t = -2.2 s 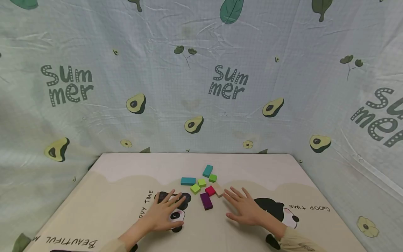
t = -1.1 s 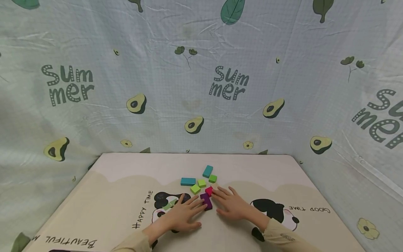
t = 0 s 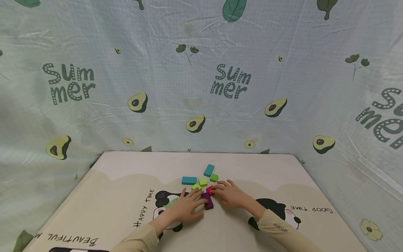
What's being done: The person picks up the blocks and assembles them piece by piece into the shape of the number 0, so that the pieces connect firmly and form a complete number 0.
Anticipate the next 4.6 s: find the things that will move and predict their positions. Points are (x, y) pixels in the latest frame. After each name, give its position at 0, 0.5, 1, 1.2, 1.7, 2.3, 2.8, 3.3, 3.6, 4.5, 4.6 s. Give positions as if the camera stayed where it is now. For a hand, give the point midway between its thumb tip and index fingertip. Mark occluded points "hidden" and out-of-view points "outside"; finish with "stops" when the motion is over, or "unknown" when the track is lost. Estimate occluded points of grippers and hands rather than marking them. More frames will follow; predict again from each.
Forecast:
purple rectangular block: (208, 201) (208, 201) (207, 204) (207, 206) (206, 208) (204, 215) (206, 222) (205, 224) (205, 226) stops
left hand: (203, 207) (204, 203) (204, 204) (203, 204) (201, 207) (201, 215) (201, 223) (201, 226) (202, 228) stops

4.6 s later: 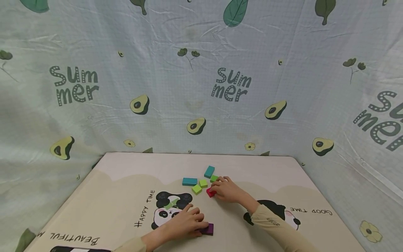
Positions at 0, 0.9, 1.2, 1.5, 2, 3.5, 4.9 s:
red cube block: (211, 192) (212, 193) (211, 193) (211, 193) (212, 193) (217, 203) (220, 220)
right hand: (210, 193) (209, 194) (209, 194) (209, 194) (209, 195) (212, 205) (215, 224)

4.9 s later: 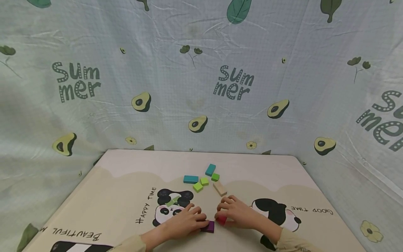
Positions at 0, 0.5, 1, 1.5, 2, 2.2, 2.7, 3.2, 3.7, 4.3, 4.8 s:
left hand: (203, 228) (203, 228) (203, 228) (203, 228) (203, 227) (203, 228) (203, 227) (201, 227) (202, 226) (198, 213) (194, 198)

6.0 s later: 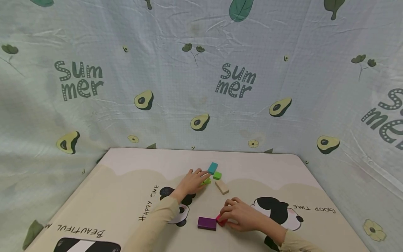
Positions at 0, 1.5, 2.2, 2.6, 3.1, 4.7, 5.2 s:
green cube block: (217, 176) (216, 180) (216, 180) (212, 181) (209, 186) (191, 218) (193, 218)
left hand: (205, 180) (213, 181) (214, 177) (211, 180) (207, 188) (190, 221) (192, 221)

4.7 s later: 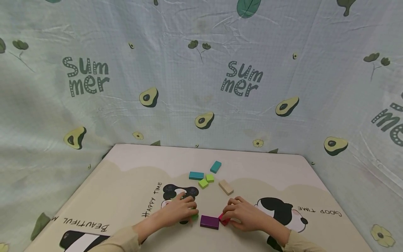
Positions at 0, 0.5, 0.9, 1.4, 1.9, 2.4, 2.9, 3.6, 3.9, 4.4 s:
right hand: (222, 221) (222, 222) (222, 222) (223, 222) (223, 222) (223, 222) (224, 222) (225, 218) (229, 209) (231, 197)

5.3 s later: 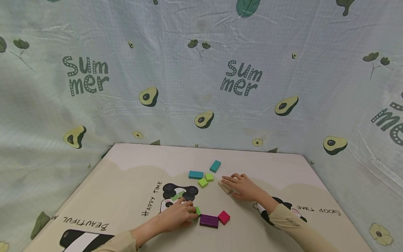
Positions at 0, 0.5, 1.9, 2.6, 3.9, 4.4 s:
natural wood rectangular block: (225, 186) (225, 186) (227, 192) (228, 198) (226, 202) (226, 203)
right hand: (224, 187) (222, 188) (223, 192) (225, 196) (223, 205) (222, 204)

